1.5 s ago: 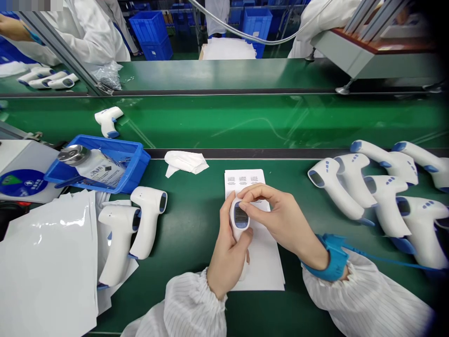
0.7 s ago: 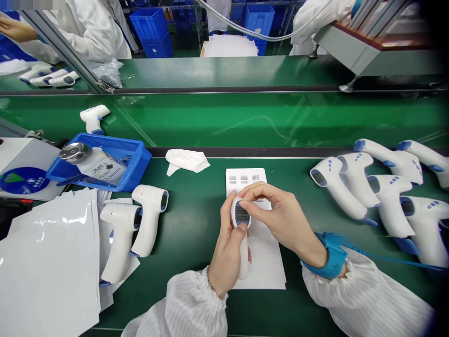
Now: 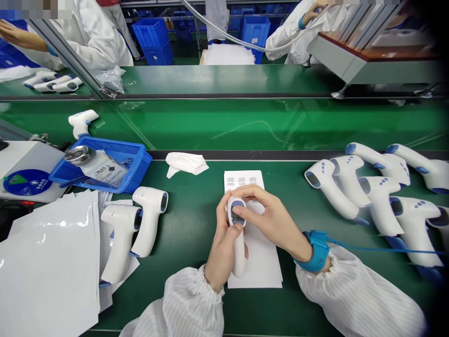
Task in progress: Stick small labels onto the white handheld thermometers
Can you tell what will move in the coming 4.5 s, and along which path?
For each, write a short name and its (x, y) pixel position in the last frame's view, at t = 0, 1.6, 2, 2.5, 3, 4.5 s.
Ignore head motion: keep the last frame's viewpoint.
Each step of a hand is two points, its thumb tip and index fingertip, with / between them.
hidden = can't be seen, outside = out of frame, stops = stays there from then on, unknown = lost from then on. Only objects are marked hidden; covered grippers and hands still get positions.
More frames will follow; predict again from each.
white handheld thermometer: (238, 229) (230, 216) (230, 226) (231, 116) (158, 114) (158, 114)
white handheld thermometer: hidden (333, 120) (333, 120) (333, 120) (308, 106) (236, 209)
left hand: (239, 215)/(229, 193) (234, 217)/(223, 198) (238, 233)/(217, 192) (226, 208)/(219, 188) (217, 202)/(216, 188) (249, 199)/(228, 179)
right hand: (235, 206)/(232, 199) (248, 230)/(259, 217) (247, 210)/(242, 202) (234, 138)/(240, 122) (302, 119)/(305, 111) (252, 209)/(255, 214)

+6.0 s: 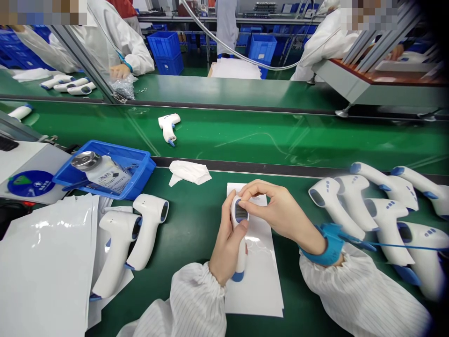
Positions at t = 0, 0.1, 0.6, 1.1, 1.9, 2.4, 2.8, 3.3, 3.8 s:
white handheld thermometer: (240, 229) (240, 230) (238, 229) (226, 218) (136, 128) stops
white handheld thermometer: (335, 205) (335, 205) (335, 205) (335, 205) (325, 203) (237, 233) stops
small clear printed label: (241, 212) (241, 212) (241, 212) (226, 208) hidden hidden hidden hidden hidden
small clear printed label: hidden hidden hidden hidden hidden (257, 195) (257, 195) (257, 194) (249, 223)
left hand: (247, 216)/(234, 191) (243, 215)/(232, 191) (242, 216)/(234, 191) (228, 213)/(216, 187) (251, 227)/(243, 200) (248, 217)/(227, 191) (250, 214)/(231, 191) (250, 215)/(231, 192) (251, 215)/(235, 191)
right hand: (241, 202)/(245, 206) (241, 201)/(245, 205) (237, 203)/(237, 195) (230, 238)/(231, 225) (317, 212)/(318, 205) (256, 293)/(239, 270) (260, 188)/(257, 191) (256, 188)/(256, 192) (252, 232)/(257, 238)

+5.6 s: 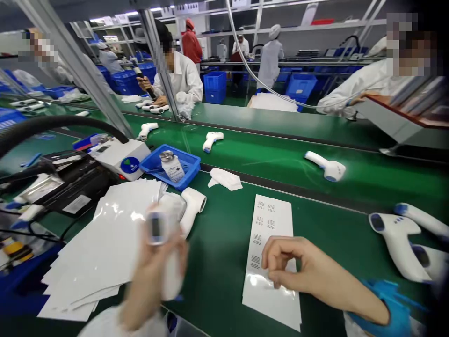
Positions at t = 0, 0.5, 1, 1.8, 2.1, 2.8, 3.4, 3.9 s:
white handheld thermometer: (165, 245) (271, 236) (271, 234) (273, 234) (273, 235) (272, 236) (272, 234) (267, 214)
small clear printed label: (267, 272) (274, 223) (274, 221) (276, 221) (276, 221) (276, 222) (276, 221) (276, 217)
left hand: (205, 227)/(185, 204) (281, 237)/(265, 208) (280, 234)/(265, 207) (276, 244)/(265, 207) (272, 233)/(264, 209) (271, 231)/(264, 209) (268, 215)/(270, 209) (268, 219)/(266, 204)
right hand: (267, 277)/(277, 282) (276, 237)/(278, 241) (277, 217)/(280, 222) (276, 216)/(279, 220) (276, 216)/(279, 220) (278, 217)/(280, 221) (276, 211)/(277, 213) (277, 217)/(284, 226)

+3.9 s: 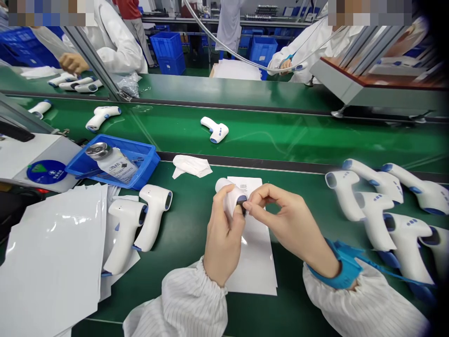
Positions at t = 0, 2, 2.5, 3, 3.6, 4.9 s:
white handheld thermometer: (232, 203) (224, 101) stops
white handheld thermometer: (215, 130) (272, 166) hidden hidden (325, 196) (325, 196)
white handheld thermometer: hidden (296, 120) (295, 129) (266, 121) (229, 215) (240, 206)
small clear printed label: hidden hidden hidden hidden (245, 204) (250, 226)
left hand: (237, 205)/(233, 189) (213, 194)/(216, 189) (222, 195)/(225, 191) (207, 188)/(206, 181) (241, 204)/(220, 183) (255, 208)/(235, 180)
right hand: (244, 202)/(252, 210) (267, 129)/(269, 127) (299, 127)/(306, 123) (265, 128)/(267, 125) (249, 199)/(245, 199) (248, 219)/(253, 219)

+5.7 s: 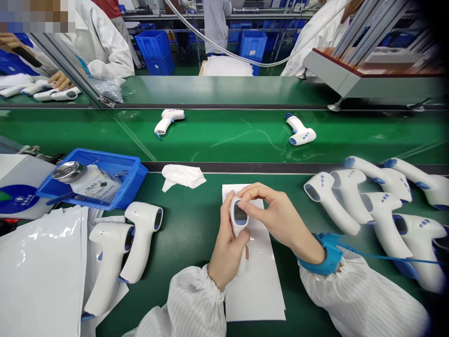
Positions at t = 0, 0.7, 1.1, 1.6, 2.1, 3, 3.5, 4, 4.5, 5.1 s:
white handheld thermometer: (239, 227) (241, 228) (243, 227) (238, 229) (235, 230) (227, 182) (239, 129) stops
white handheld thermometer: (300, 131) (300, 131) (300, 131) (300, 131) (300, 131) (300, 131) (218, 129) (190, 216) (202, 217) (220, 223)
small clear printed label: (241, 213) (241, 212) (242, 212) (241, 213) (237, 210) (240, 167) hidden hidden hidden hidden
left hand: (250, 229)/(231, 191) (250, 230)/(232, 192) (248, 224)/(230, 192) (240, 218)/(231, 193) (246, 240)/(230, 191) (233, 225)/(214, 190) (224, 218)/(231, 203) (221, 217)/(207, 184) (226, 208)/(212, 183) (239, 212)/(222, 181)
right hand: (241, 202)/(243, 207) (241, 201)/(243, 206) (241, 201)/(242, 206) (242, 201)/(243, 206) (234, 220)/(230, 198) (243, 191)/(246, 187) (227, 141)/(219, 136) (222, 185)/(218, 195) (233, 210)/(227, 213) (246, 255)/(255, 260)

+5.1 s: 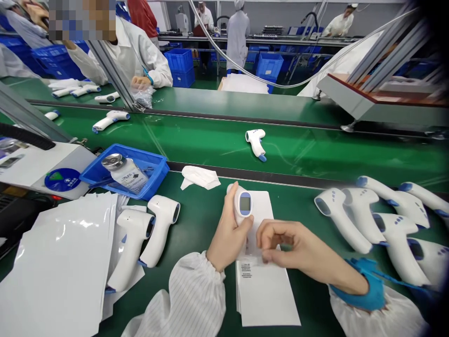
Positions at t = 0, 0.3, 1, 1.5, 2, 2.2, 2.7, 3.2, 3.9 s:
white handheld thermometer: (341, 218) (341, 218) (341, 218) (341, 218) (341, 218) (341, 218) (341, 218) (305, 223) (244, 231)
white handheld thermometer: (243, 213) (261, 233) (263, 230) (263, 230) (262, 233) (264, 232) (246, 220) (264, 135) (264, 135)
small clear printed label: (258, 256) (258, 219) (258, 220) (259, 220) (259, 221) (258, 221) (240, 211) hidden hidden
left hand: (252, 213)/(238, 184) (265, 229)/(250, 200) (264, 231)/(251, 201) (266, 232)/(251, 201) (257, 224)/(249, 203) (257, 224)/(249, 203) (241, 213)/(230, 192) (236, 221)/(234, 205) (246, 215)/(222, 192)
right hand: (259, 252)/(266, 257) (260, 213)/(263, 218) (260, 210)/(262, 215) (261, 209)/(262, 214) (260, 209)/(261, 214) (257, 212)/(260, 209) (244, 239)/(248, 230) (278, 175)/(281, 166) (240, 273)/(236, 230)

